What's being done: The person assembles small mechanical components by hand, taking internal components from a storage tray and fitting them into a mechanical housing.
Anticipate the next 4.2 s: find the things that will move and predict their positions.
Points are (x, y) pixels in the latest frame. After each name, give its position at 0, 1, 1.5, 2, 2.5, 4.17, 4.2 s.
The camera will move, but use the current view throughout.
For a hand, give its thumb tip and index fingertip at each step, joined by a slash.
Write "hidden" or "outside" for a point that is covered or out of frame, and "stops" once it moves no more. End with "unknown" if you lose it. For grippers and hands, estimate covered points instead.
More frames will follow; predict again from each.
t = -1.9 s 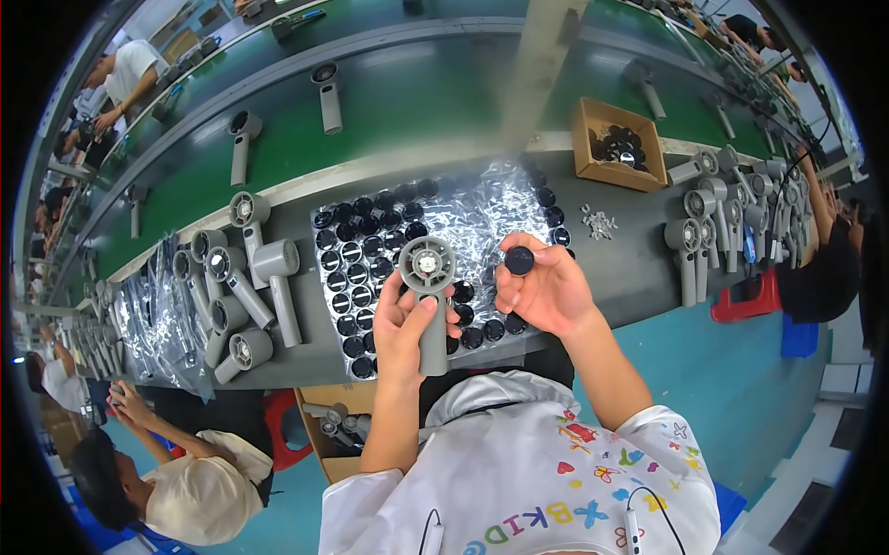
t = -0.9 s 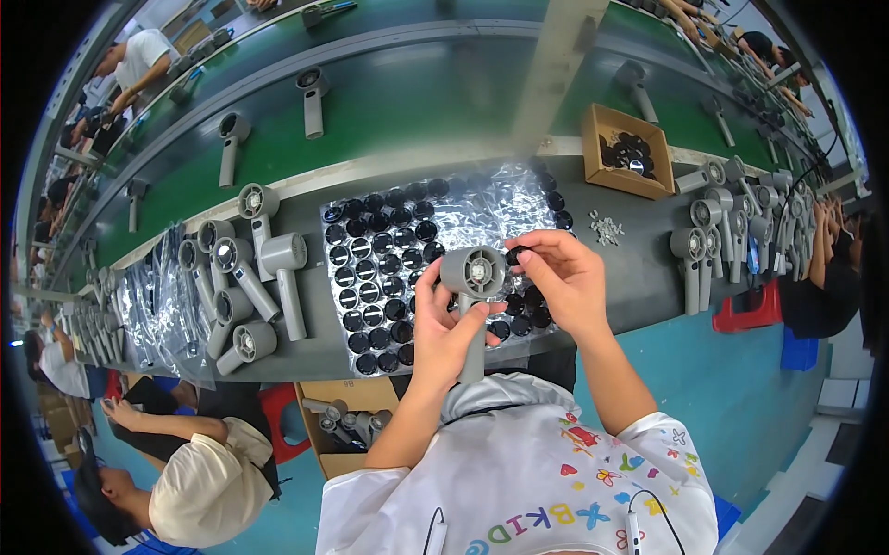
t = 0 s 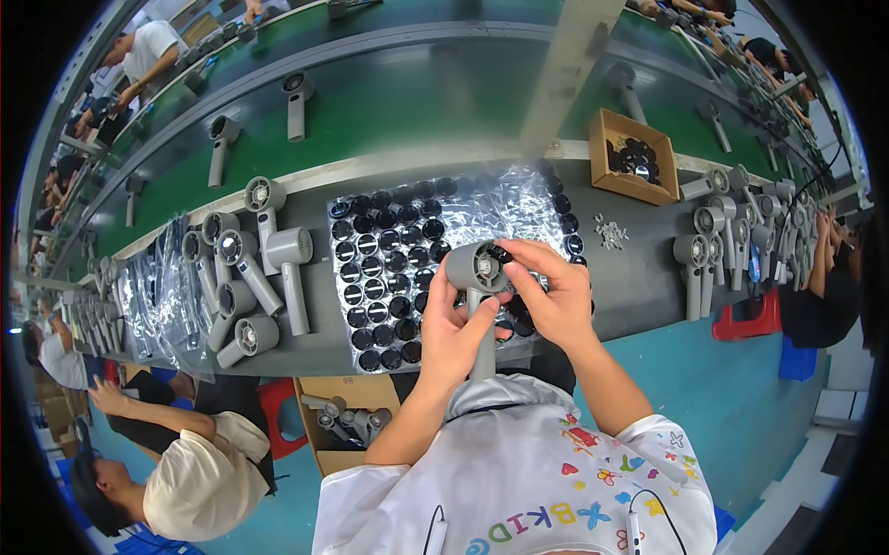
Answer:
gray handheld fan housing: (478, 296) (474, 301) (480, 306) (492, 320) (488, 330) (457, 307) (508, 330)
black round cap: (501, 254) (493, 269) (488, 281) (504, 320) (511, 322) hidden hidden
left hand: (493, 300)/(459, 250) (490, 306)/(463, 258) (488, 306)/(466, 260) (500, 327)/(481, 275) (474, 302)/(471, 273) (468, 294)/(462, 273) (486, 307)/(475, 282)
right hand: (510, 268)/(503, 244) (508, 285)/(494, 267) (519, 302)/(495, 276) (510, 322)/(496, 267) (507, 322)/(490, 271) (617, 210)/(534, 214) (603, 218)/(510, 231)

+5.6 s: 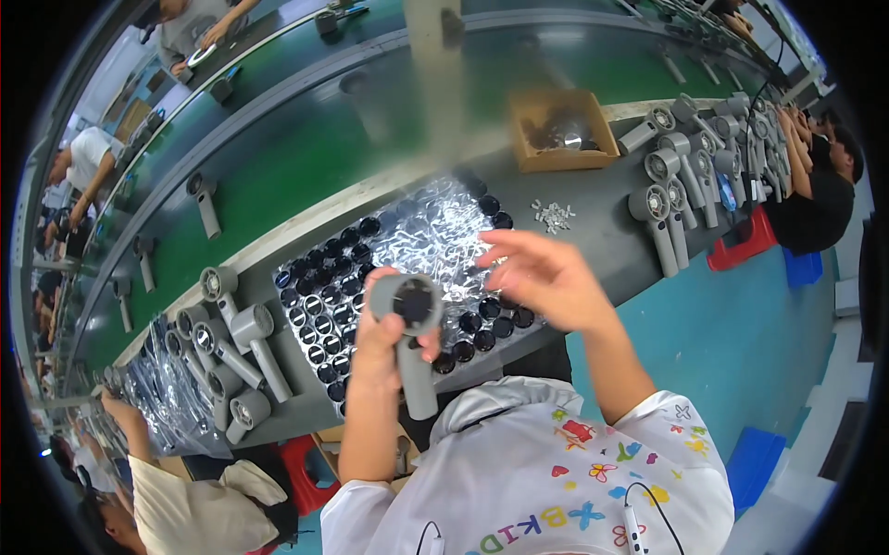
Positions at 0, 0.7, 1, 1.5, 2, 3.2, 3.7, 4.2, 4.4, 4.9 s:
gray handheld fan housing: (410, 330) (310, 147) (288, 154) (167, 259) stops
black round cap: (413, 301) (309, 114) (257, 148) (152, 247) stops
gray handheld fan housing: (364, 105) (364, 105) (364, 105) (322, 123) (422, 334) (401, 331) (396, 341) (323, 373) (325, 375) (330, 378)
black round cap: hidden hidden hidden hidden hidden hidden hidden hidden (379, 245) (408, 227)
left hand: (387, 310)/(395, 269) (306, 124)/(298, 137) (288, 130)/(256, 141) (344, 129)/(338, 147) (456, 313)/(434, 272) (450, 320)/(415, 291) (442, 329)/(415, 299) (366, 341)/(358, 318) stops
right hand: (502, 282)/(488, 236) (547, 212)/(547, 199) (548, 207)/(548, 199) (581, 190)/(579, 177) (528, 226)/(529, 218) (453, 308)/(454, 300) (447, 322)/(436, 312) (396, 282)/(378, 272) (391, 270)/(378, 265) (425, 214)/(407, 225)

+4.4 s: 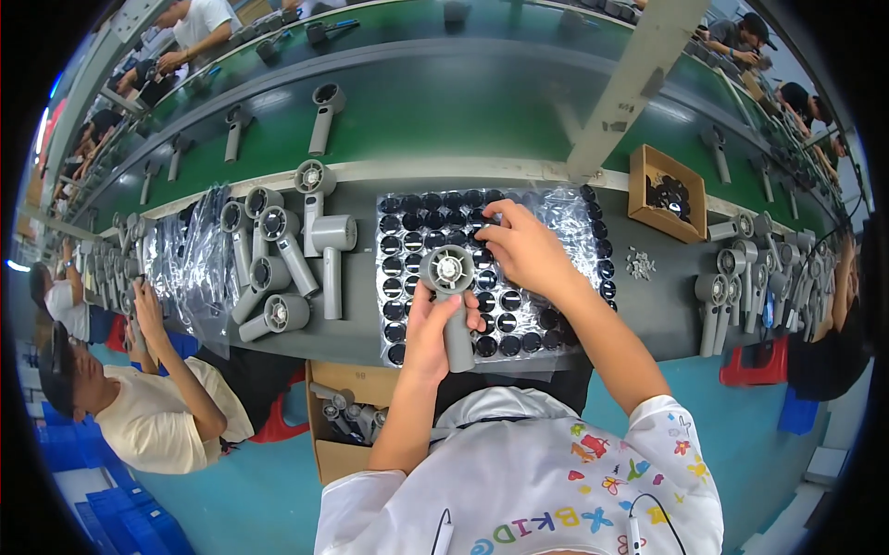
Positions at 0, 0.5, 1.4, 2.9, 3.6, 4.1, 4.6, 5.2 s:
gray handheld fan housing: (451, 298) (456, 302) (504, 303) (500, 317) (511, 331) (543, 347) (492, 314) (530, 330)
black round cap: (493, 218) (529, 214) (516, 257) (515, 307) (518, 324) (502, 309) (486, 295) (522, 307)
left hand: (456, 295)/(452, 273) (454, 298)/(452, 275) (509, 300)/(494, 269) (509, 314)/(498, 282) (480, 294)/(506, 278) (536, 317)/(537, 304) (480, 287)/(486, 274) (486, 274)/(515, 279)
right hand: (493, 245)/(485, 234) (551, 210)/(530, 212) (531, 268)/(522, 244) (530, 309)/(521, 262) (527, 307)/(513, 273) (606, 252)/(571, 215) (683, 232)/(632, 189) (592, 239)/(549, 222)

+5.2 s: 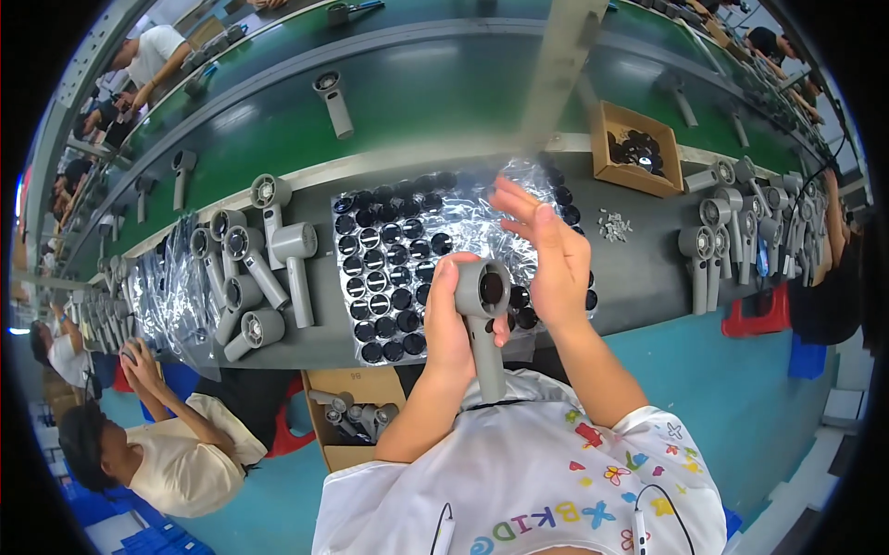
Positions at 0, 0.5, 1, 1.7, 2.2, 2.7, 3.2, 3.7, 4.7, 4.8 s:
gray handheld fan housing: (483, 316) (476, 321) (456, 307) (451, 89) (367, 48) (255, 139) stops
black round cap: (492, 289) (478, 302) (552, 282) hidden hidden (272, 96) stops
gray handheld fan housing: (333, 104) (333, 104) (333, 104) (333, 104) (333, 104) (257, 107) (387, 212) (457, 259) (460, 269) (457, 271)
left hand: (442, 262)/(475, 262) (443, 267)/(473, 268) (466, 317)/(460, 258) (419, 109)/(409, 107) (366, 59)/(355, 77) (279, 127)/(262, 135) (416, 223)/(401, 193) (484, 287)/(452, 235) (480, 296)/(446, 241) (483, 297)/(454, 246)
right hand: (544, 209)/(498, 198) (481, 320)/(462, 260) (519, 301)/(510, 252) (607, 212)/(610, 208) (628, 202)/(627, 199) (630, 201)/(630, 195) (606, 205)/(607, 197) (498, 260)/(491, 249) stops

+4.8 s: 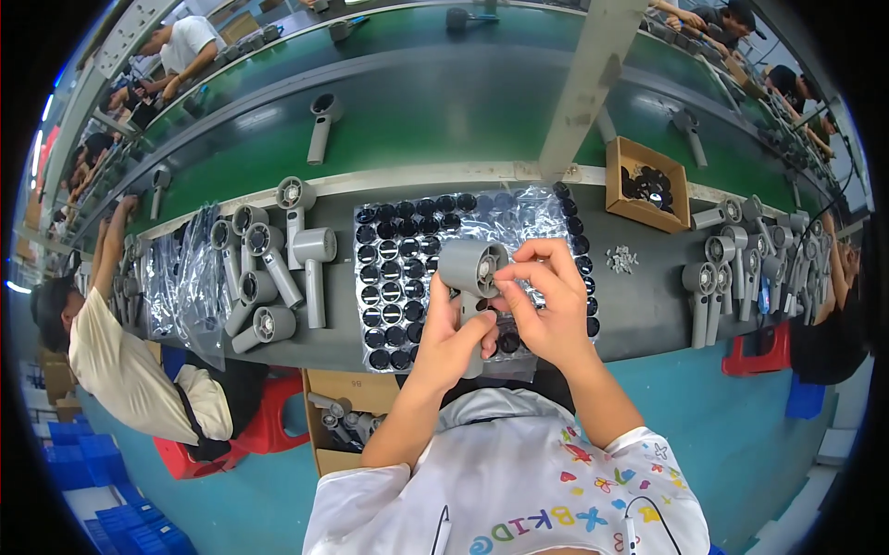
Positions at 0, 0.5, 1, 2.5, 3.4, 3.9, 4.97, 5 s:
gray handheld fan housing: (471, 286) (474, 288) (474, 288) (467, 303) (496, 312) (482, 306) (488, 311) (487, 311)
black round cap: hidden hidden hidden (557, 294) (529, 288) hidden (514, 276) (513, 276)
left hand: (491, 314)/(469, 264) (492, 318)/(471, 265) (492, 319)/(474, 268) (468, 308)/(468, 280) (505, 315)/(486, 273) (490, 310)/(469, 272) (501, 315)/(469, 271) (501, 315)/(469, 271)
right hand: (507, 282)/(506, 273) (505, 293)/(497, 284) (505, 293)/(497, 285) (570, 281)/(558, 292) (548, 286)/(536, 269) (570, 359)/(567, 352) (525, 285)/(520, 257) (522, 286)/(517, 258)

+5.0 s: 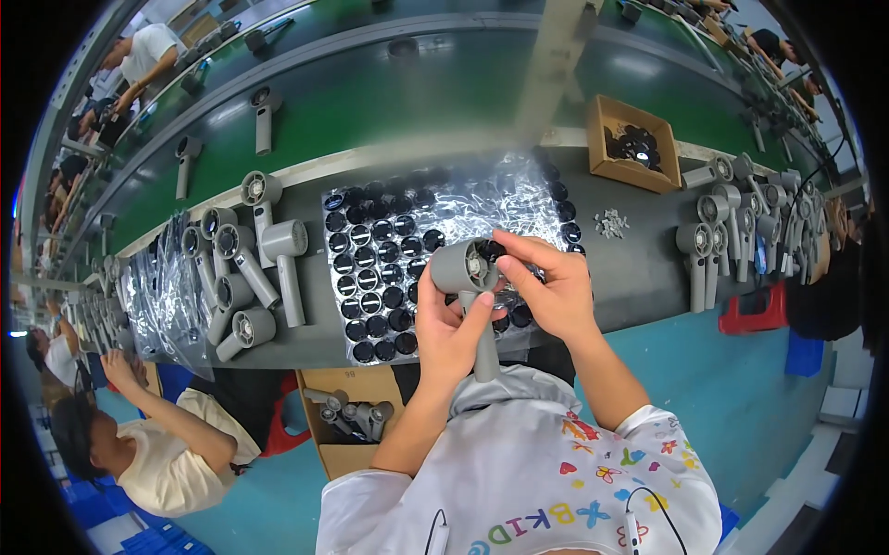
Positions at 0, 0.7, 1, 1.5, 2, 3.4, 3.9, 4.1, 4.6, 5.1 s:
gray handheld fan housing: (469, 294) (467, 291) (468, 294) (471, 299) (484, 312) (513, 341) (540, 350) (526, 339) (525, 337) (495, 327)
black round cap: (496, 251) (483, 259) (479, 260) (481, 278) (493, 312) hidden hidden hidden hidden (502, 298)
right hand: (507, 261)/(499, 232) (497, 273)/(488, 249) (498, 278)/(481, 257) (513, 290)/(498, 254) (502, 312)/(485, 257) (576, 254)/(507, 222) (631, 230)/(538, 227) (612, 240)/(513, 241) (604, 223)/(530, 199) (522, 284)/(498, 234)

